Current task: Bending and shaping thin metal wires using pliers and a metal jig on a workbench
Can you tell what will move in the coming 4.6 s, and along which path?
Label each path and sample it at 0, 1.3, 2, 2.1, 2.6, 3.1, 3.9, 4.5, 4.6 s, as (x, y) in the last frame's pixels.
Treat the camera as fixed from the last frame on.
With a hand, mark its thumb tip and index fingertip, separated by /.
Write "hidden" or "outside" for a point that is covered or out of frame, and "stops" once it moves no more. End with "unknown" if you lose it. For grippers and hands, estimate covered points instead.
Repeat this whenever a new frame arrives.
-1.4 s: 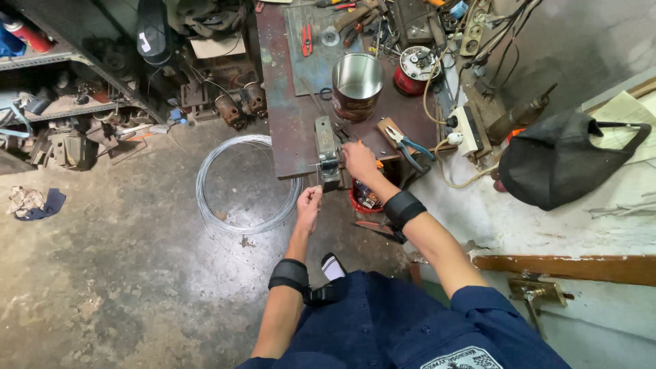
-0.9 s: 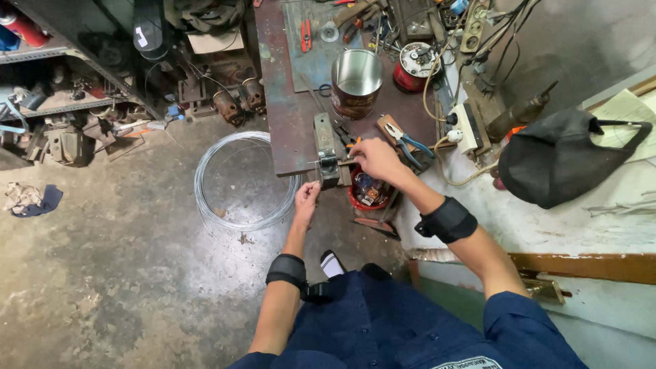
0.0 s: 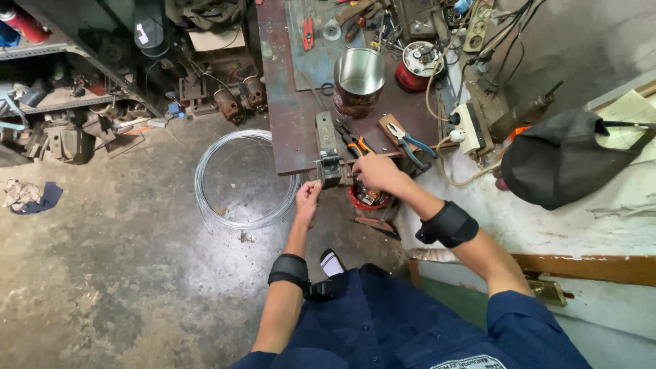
metal crank handle of the jig: (346, 170) (344, 143) (344, 177) (344, 167) (340, 150) (346, 177) (344, 165) (344, 152) (343, 146)
right hand: (361, 178)/(356, 172) (350, 131)/(347, 127) (358, 186)/(355, 179) (358, 176)/(356, 169) (345, 140)/(345, 138) (356, 184)/(356, 178) (350, 170)/(354, 168) (354, 147)/(351, 144) (350, 134)/(347, 131)

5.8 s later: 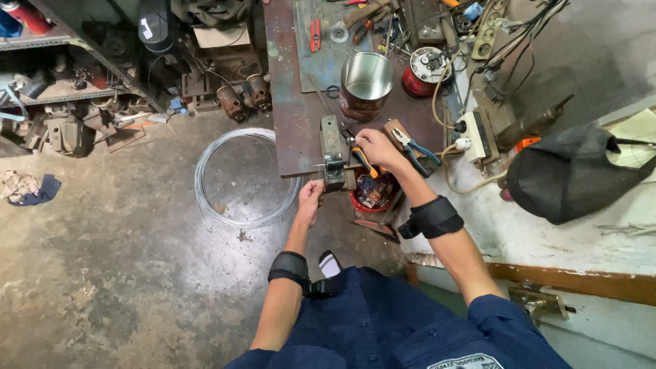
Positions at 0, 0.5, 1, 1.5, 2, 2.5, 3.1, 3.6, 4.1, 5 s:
metal crank handle of the jig: (347, 155) (346, 166) (346, 177) (341, 147) (344, 176) (346, 156) (344, 162) (348, 176) (341, 148) (346, 157)
right hand: (356, 139)/(356, 144) (350, 167)/(350, 165) (356, 182)/(363, 190) (342, 132)/(346, 133) (349, 181)/(354, 185) (353, 151)/(357, 145) (346, 163)/(349, 157) (357, 186)/(358, 181) (344, 134)/(345, 131) (355, 155)/(357, 154)

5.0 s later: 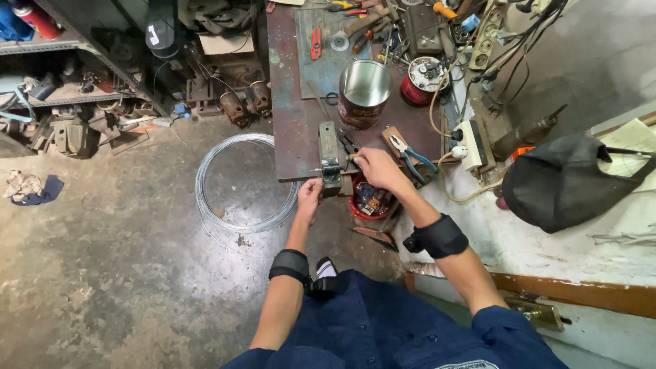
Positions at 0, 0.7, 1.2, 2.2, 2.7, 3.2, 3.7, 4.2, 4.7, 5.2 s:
metal crank handle of the jig: (346, 163) (345, 180) (347, 171) (349, 181) (346, 152) (345, 179) (346, 162) (344, 168) (348, 179) (343, 156)
right hand: (355, 161)/(357, 160) (359, 195)/(358, 186) (360, 174)/(361, 174) (357, 190)/(362, 192) (349, 138)/(349, 135) (350, 184)/(352, 185) (355, 159)/(353, 156) (348, 166)/(349, 165) (358, 187)/(356, 181) (347, 145)/(346, 141)

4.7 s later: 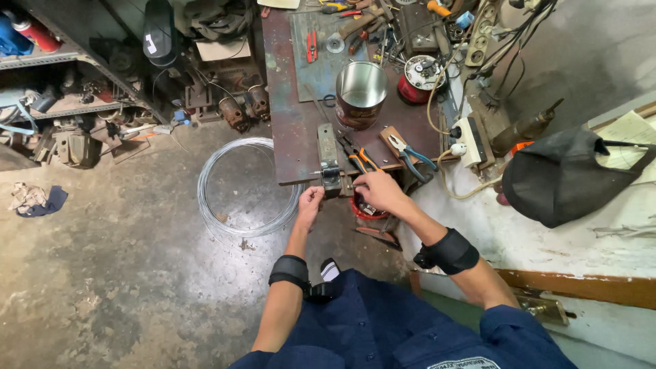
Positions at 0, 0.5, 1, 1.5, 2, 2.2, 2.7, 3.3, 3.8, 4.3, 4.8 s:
metal crank handle of the jig: (346, 181) (342, 159) (344, 183) (342, 156) (344, 184) (345, 183) (341, 156) (344, 185) (345, 173) (342, 168) (346, 187)
right hand: (357, 189)/(355, 184) (345, 148)/(344, 144) (358, 197)/(355, 192) (348, 142)/(348, 138) (355, 190)/(354, 191) (356, 195)/(356, 190) (345, 140)/(347, 138) (350, 193)/(353, 191) (357, 174)/(355, 170) (345, 162)/(345, 162) (357, 202)/(358, 196)

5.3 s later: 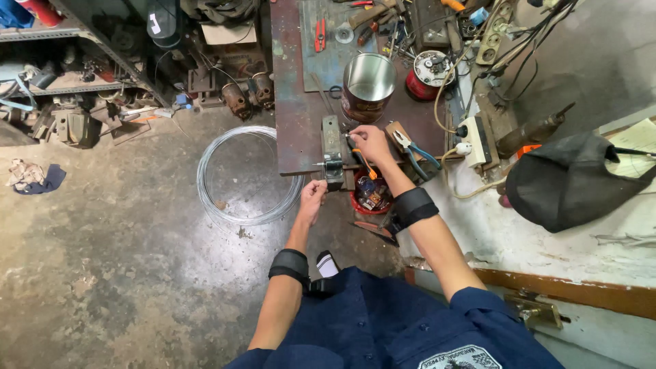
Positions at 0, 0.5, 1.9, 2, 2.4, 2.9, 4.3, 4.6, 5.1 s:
metal crank handle of the jig: (345, 151) (349, 180) (352, 161) (352, 153) (349, 166) (351, 169) (349, 154) (344, 151) (347, 180)
right hand: (351, 137)/(350, 134) (360, 194)/(361, 191) (362, 158)/(365, 150) (361, 144)/(363, 139) (355, 168)/(352, 163) (361, 168)/(361, 162) (358, 146)/(359, 143) (346, 140)/(349, 139) (355, 189)/(358, 190)

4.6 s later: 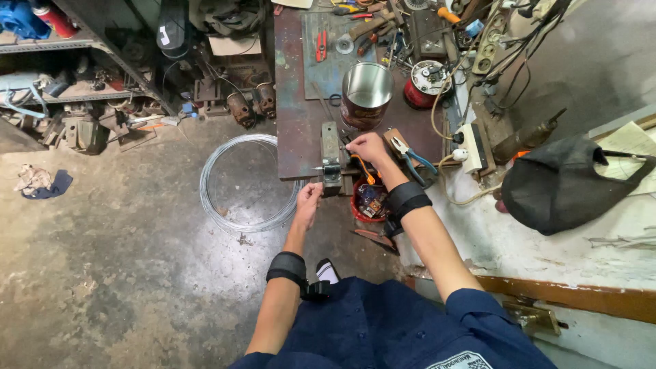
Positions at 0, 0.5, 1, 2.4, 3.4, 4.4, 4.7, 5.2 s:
metal crank handle of the jig: (344, 158) (347, 185) (345, 156) (350, 174) (346, 162) (350, 184) (349, 183) (350, 164)
left hand: (320, 184)/(321, 190) (323, 185)/(323, 190) (321, 183)/(322, 187) (324, 182)/(324, 186) (321, 184)/(321, 190) (325, 180)/(325, 185) (325, 179)/(324, 184) (327, 177)/(325, 167)
right hand: (347, 147)/(350, 146) (355, 194)/(358, 195) (349, 136)/(349, 136) (358, 176)/(352, 170) (348, 149)/(348, 149) (354, 192)/(357, 192) (354, 192)/(356, 192) (353, 157)/(357, 156)

